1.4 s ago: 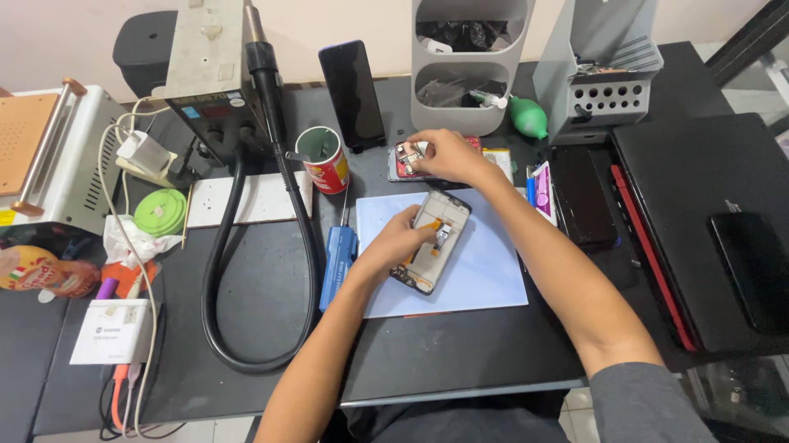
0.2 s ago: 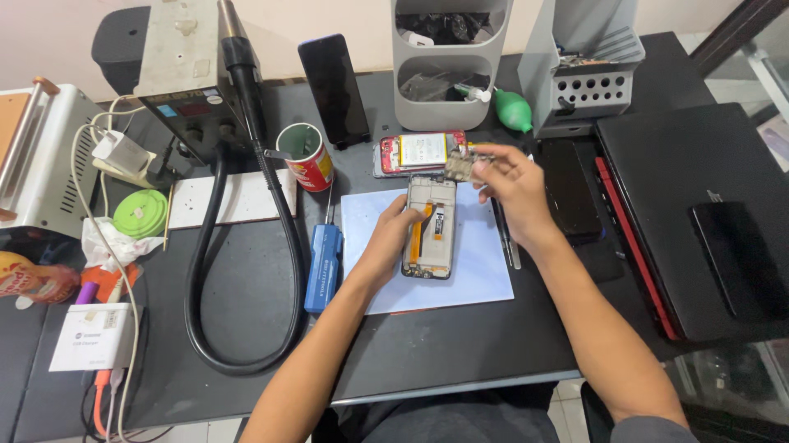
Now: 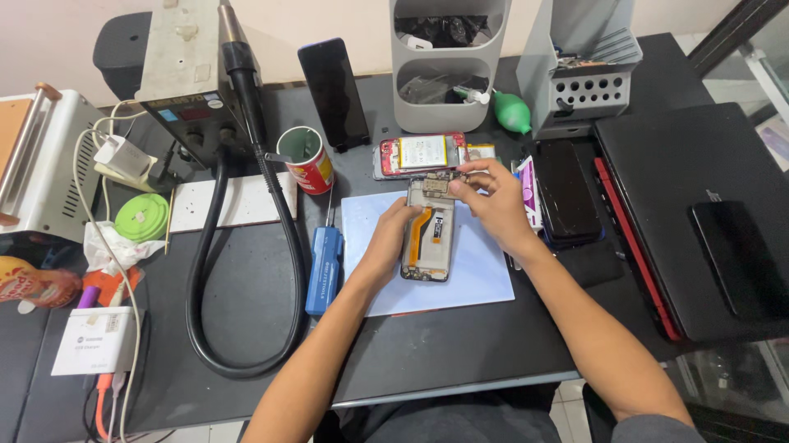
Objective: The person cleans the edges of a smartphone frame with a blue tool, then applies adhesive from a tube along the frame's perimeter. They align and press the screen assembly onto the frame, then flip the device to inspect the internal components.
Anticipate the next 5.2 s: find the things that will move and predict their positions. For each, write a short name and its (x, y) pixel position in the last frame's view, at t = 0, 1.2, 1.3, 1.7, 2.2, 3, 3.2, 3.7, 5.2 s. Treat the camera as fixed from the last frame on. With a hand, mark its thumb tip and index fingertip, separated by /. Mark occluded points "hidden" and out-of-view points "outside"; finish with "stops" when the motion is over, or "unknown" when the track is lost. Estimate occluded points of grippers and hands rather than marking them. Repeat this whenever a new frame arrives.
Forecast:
phone motherboard: (441, 186) (467, 164) (470, 175) (454, 174) (434, 201) (432, 195) (428, 192) (430, 193) (442, 205)
right hand: (451, 186)/(458, 169) (488, 172)/(484, 163) (482, 170)/(485, 161) (467, 179)/(477, 152) (444, 199)/(440, 183) (444, 217)/(439, 177) (443, 214)/(445, 179) (441, 213)/(445, 183) (448, 188)/(440, 185)

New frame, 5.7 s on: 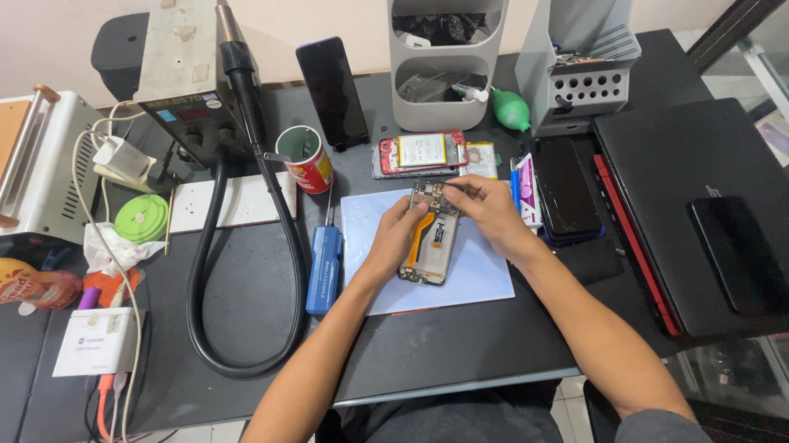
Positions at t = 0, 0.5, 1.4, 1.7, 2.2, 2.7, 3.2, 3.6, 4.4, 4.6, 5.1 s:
open smartphone frame with orange flex cable: (429, 233) (432, 234) (431, 231) (432, 232) (432, 233) (428, 232) (418, 222) (400, 213) (420, 226) (423, 230) (390, 206)
phone motherboard: (436, 197) (438, 197) (438, 193) (438, 193) (440, 195) (436, 194) (416, 187) (391, 177) (419, 186) (427, 190) (377, 170)
left hand: (425, 202)/(437, 200) (423, 202)/(437, 199) (423, 201)/(434, 197) (425, 200)/(432, 192) (428, 202)/(434, 191) (424, 201)/(430, 194) (413, 192)/(414, 183) (385, 183)/(391, 181) (410, 202)/(418, 194) (416, 201)/(425, 196) (371, 178)/(378, 172)
right hand: (446, 190)/(438, 186) (441, 193)/(436, 189) (433, 210)/(433, 186) (433, 206)/(435, 183) (433, 206)/(436, 186) (431, 207)/(433, 184) (447, 186)/(436, 188) (414, 221)/(412, 201) (457, 178)/(411, 196) (458, 177)/(408, 197) (451, 158)/(447, 162)

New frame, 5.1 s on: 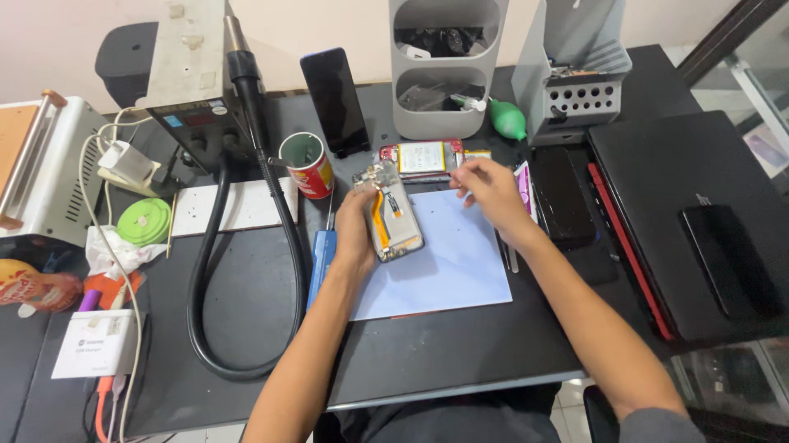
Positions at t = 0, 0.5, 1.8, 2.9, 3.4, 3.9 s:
open smartphone frame with orange flex cable: (390, 213) (387, 208) (398, 210) (402, 202) stops
white phone battery with yellow edges: (420, 158) (419, 157) (449, 174) (410, 205) stops
left hand: (371, 185)/(378, 179) (371, 186)/(377, 176) (387, 201)/(387, 181) (406, 196)/(394, 175) (405, 195)/(389, 173) (396, 193)/(386, 176)
right hand: (450, 166)/(445, 170) (413, 166)/(427, 129) (440, 183)/(449, 167) (411, 208)/(422, 204) (419, 203)/(427, 194) (455, 166)/(446, 178)

